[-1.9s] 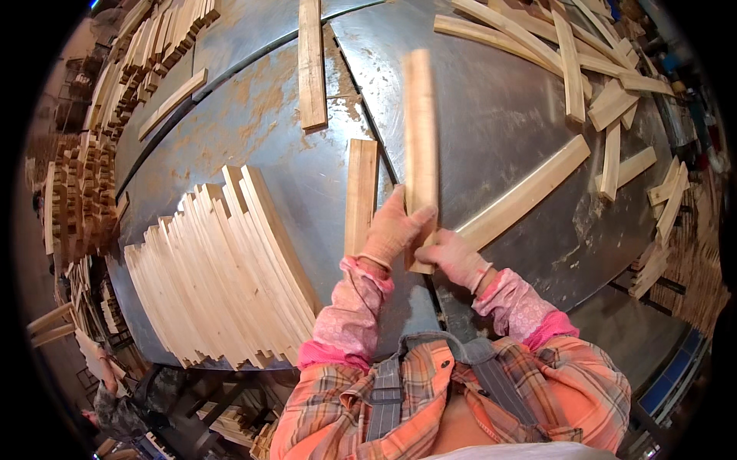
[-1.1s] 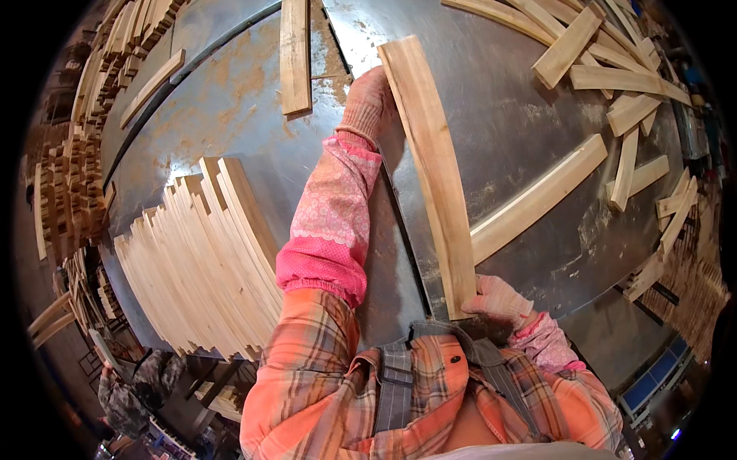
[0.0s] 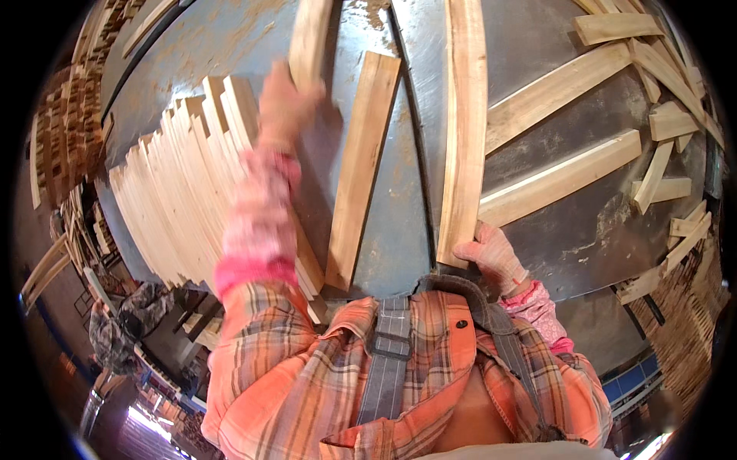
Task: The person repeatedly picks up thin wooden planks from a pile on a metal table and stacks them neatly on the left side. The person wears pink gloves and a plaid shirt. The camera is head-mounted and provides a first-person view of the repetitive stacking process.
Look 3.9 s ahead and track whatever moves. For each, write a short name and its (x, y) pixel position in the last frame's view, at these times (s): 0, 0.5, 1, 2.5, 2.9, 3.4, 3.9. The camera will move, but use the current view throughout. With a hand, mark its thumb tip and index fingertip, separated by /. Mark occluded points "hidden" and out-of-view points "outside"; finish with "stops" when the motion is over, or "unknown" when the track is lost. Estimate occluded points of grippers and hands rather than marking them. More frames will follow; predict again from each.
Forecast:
thin wooden plank: (465, 127) (448, 133) (298, 213) hidden hidden hidden hidden
thin wooden plank: (363, 167) (346, 195) (272, 280) hidden hidden hidden hidden
thin wooden plank: (311, 40) (336, 163) (263, 219) hidden hidden hidden hidden
thin wooden plank: (561, 178) (561, 178) (561, 178) (561, 178) (561, 178) (570, 208) (604, 221)
thin wooden plank: (558, 94) (558, 94) (558, 94) (536, 147) (523, 156) (549, 170) (572, 205)
thin wooden plank: hidden hidden (567, 71) (598, 33) (442, 136) (457, 230) (416, 307)
thin wooden plank: hidden hidden hidden (583, 190) (583, 190) (509, 227) (441, 319)
left hand: (321, 89)/(301, 72) (379, 234)/(333, 204) (326, 248)/(291, 227) (416, 74)/(402, 21) (411, 163)/(379, 147) (458, 228)/(405, 197) (416, 281)/(423, 259)
right hand: (458, 245)/(447, 227) (436, 239)/(442, 221) (345, 280)/(347, 261) (573, 139)/(563, 122) (579, 157)/(577, 141) (503, 200)/(515, 182) (535, 249)/(569, 221)

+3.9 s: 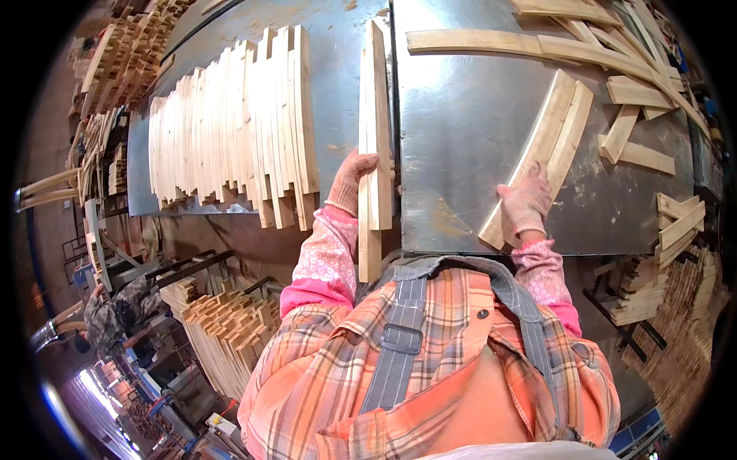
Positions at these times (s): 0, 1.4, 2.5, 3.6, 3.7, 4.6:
thin wooden plank: (564, 149) (568, 164) (506, 132) (360, 120) (357, 120) (333, 98)
thin wooden plank: (536, 149) (537, 159) (481, 111) (345, 122) (340, 124) (320, 99)
thin wooden plank: (368, 161) (294, 80) hidden hidden hidden hidden
thin wooden plank: (382, 127) (315, 111) (315, 111) (315, 111) (315, 111) hidden
left hand: (375, 156)/(387, 153) (357, 89)/(334, 65) (472, 188)/(478, 185) (368, 194)/(349, 175) (360, 199)/(339, 182) (348, 137)/(312, 117)
right hand: (501, 186)/(534, 161) (517, 234)/(511, 224) (500, 152)/(501, 147) (351, 126)/(364, 126) (348, 127)/(364, 125) (397, 68)/(404, 49)

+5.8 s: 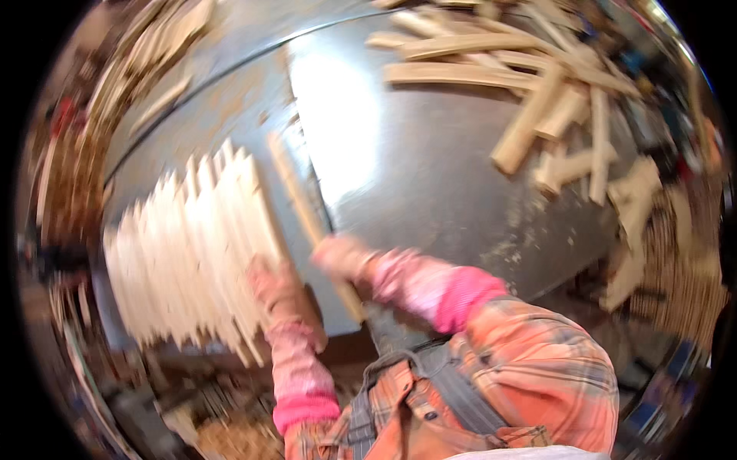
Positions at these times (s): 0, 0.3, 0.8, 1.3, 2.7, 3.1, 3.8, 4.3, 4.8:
thin wooden plank: (309, 219) (295, 225) hidden hidden hidden hidden hidden hidden hidden
thin wooden plank: hidden hidden hidden hidden hidden hidden hidden (533, 107) (521, 122)
thin wooden plank: hidden hidden hidden hidden (600, 188) (604, 157) (599, 116) (592, 82) (558, 65)
thin wooden plank: hidden hidden hidden hidden (536, 184) (553, 189) (583, 141) (607, 90) (607, 90)
thin wooden plank: hidden hidden hidden hidden (497, 110) (524, 129) (551, 96) (579, 60) (579, 60)
left hand: (290, 250)/(262, 245) (298, 217)/(268, 205) (408, 126)/(383, 113) (413, 127)/(386, 112) (424, 136)/(402, 116) (496, 182)/(479, 157) (551, 134)/(519, 124) (559, 171)/(525, 143) (541, 171)/(516, 149)
right hand: (325, 252)/(326, 254) (349, 240)/(351, 228) (526, 42)/(528, 43) (521, 19)/(529, 27) (611, 188)/(611, 197) (593, 178)/(594, 188) (541, 86)/(539, 91) (600, 106)/(595, 107) (555, 99)/(560, 101)

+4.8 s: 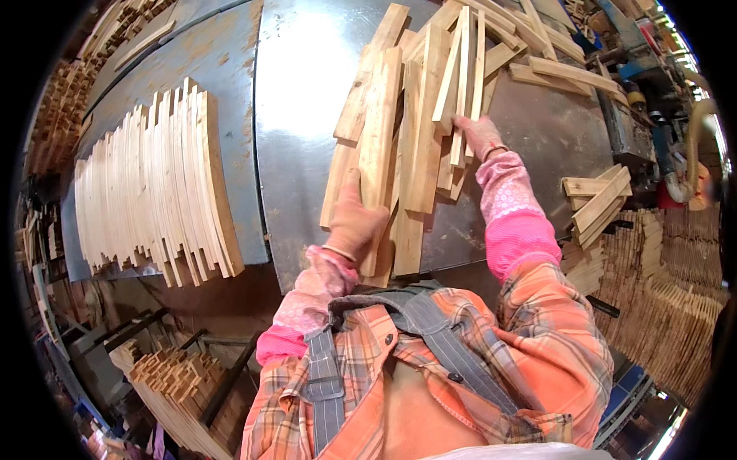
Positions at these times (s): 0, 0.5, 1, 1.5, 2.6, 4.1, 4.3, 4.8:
thin wooden plank: (377, 144) (312, 164) (324, 140) (352, 135) (361, 130) hidden hidden hidden
thin wooden plank: (477, 80) (439, 128) (349, 156) (373, 151) (369, 123) hidden hidden hidden
thin wooden plank: (428, 115) (428, 115) (428, 115) (458, 136) (385, 121) hidden hidden hidden
thin wooden plank: (371, 71) (371, 71) (371, 71) (371, 71) (371, 71) (371, 71) (458, 75) (419, 103)
thin wooden plank: hidden hidden hidden hidden hidden (452, 172) (454, 186) (455, 187)
left hand: (382, 204)/(367, 173) (296, 188)/(328, 174) (348, 176)/(334, 173) (377, 170)/(352, 160) (409, 178)/(388, 160) (377, 135)/(358, 114) (409, 135)/(380, 108) (350, 158)/(344, 157)
right hand: (456, 120)/(474, 124) (447, 164)/(439, 160) (434, 184)/(468, 163) (454, 199)/(449, 193) (385, 144)/(391, 148) (450, 230)/(451, 217) (482, 224)/(462, 220) (470, 240)/(462, 232)

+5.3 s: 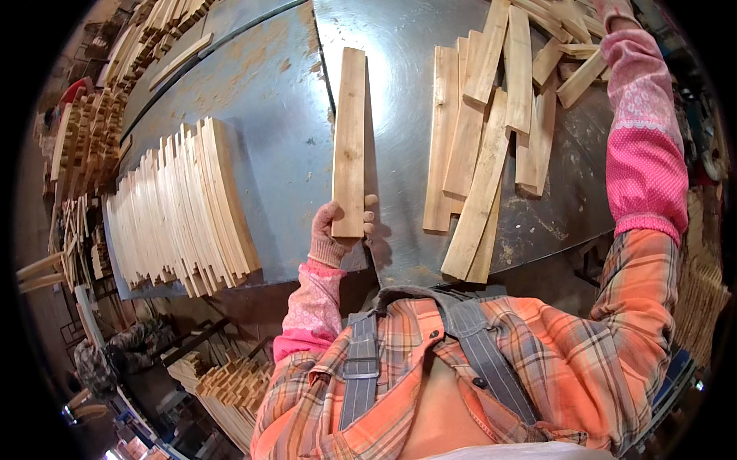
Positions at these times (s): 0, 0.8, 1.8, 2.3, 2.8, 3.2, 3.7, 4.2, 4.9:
thin wooden plank: (349, 140) (404, 94) (411, 112) (390, 125) (374, 131) (259, 218) (222, 201) hidden hidden
thin wooden plank: hidden (411, 113) (399, 149) (401, 147) (349, 167) (301, 189) (236, 199) hidden hidden
thin wooden plank: (488, 52) (488, 52) (488, 52) (459, 113) (389, 165) (311, 175) (252, 208) hidden hidden
thin wooden plank: (441, 138) (441, 138) (441, 138) (441, 138) (441, 138) (430, 133) (433, 121) (333, 172) (327, 170)
thin wooden plank: (488, 230) (488, 230) (488, 230) (488, 230) (488, 230) (488, 230) (488, 230) (488, 230) (462, 210)
left hand: (329, 206)/(361, 194) (388, 198)/(385, 190) (409, 188)/(371, 171) (411, 185)/(371, 159) (384, 160)/(380, 142) (274, 182)/(307, 158) (257, 221)/(235, 212) (348, 188)/(335, 185) (343, 188)/(338, 187)
right hand: outside (420, 201)/(430, 169) (406, 237)/(414, 221) (444, 137)/(473, 122) (439, 177)/(457, 161) (422, 212)/(449, 171) (429, 212)/(445, 178) (443, 233)/(482, 202) (466, 296)/(455, 266)

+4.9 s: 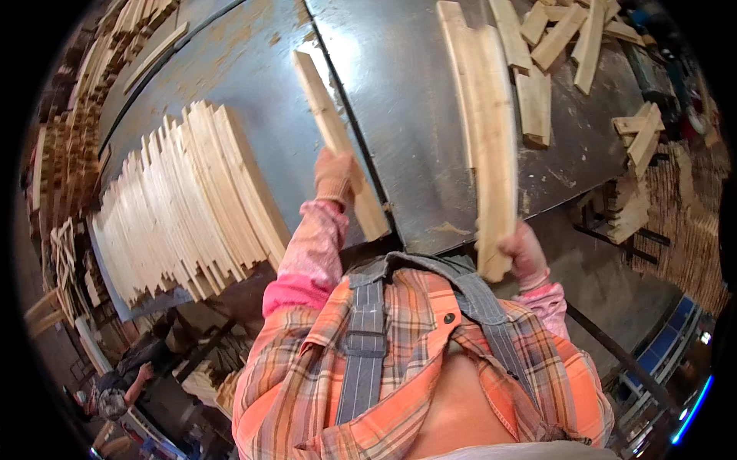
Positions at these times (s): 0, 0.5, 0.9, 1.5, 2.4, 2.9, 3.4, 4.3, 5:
thin wooden plank: (495, 149) (366, 133) (305, 160) (282, 169) (331, 137) (273, 163) (277, 169) hidden hidden
thin wooden plank: (334, 138) (346, 134) (293, 161) (271, 171) (271, 169) (260, 162) (265, 169) hidden hidden
thin wooden plank: (458, 80) (458, 80) (464, 84) (343, 119) (278, 160) (278, 160) (308, 164) (214, 358) (306, 451)
thin wooden plank: (484, 161) (377, 151) (320, 164) (297, 171) (349, 124) (283, 171) hidden hidden hidden
left hand: (349, 157)/(342, 158) (376, 156)/(347, 149) (286, 170)/(314, 145) (276, 171)/(292, 163) (282, 186)/(275, 192) (295, 187)/(266, 170) (279, 179)/(256, 174) (218, 332)/(206, 322) (313, 433)/(305, 430)
right hand: (500, 245)/(483, 217) (432, 152)/(460, 124) (472, 138)/(499, 121) (381, 162)/(364, 145) (360, 165)/(362, 158) (312, 217)/(315, 191) (365, 183)/(359, 182) (388, 220)/(379, 215) (346, 297)/(339, 284)

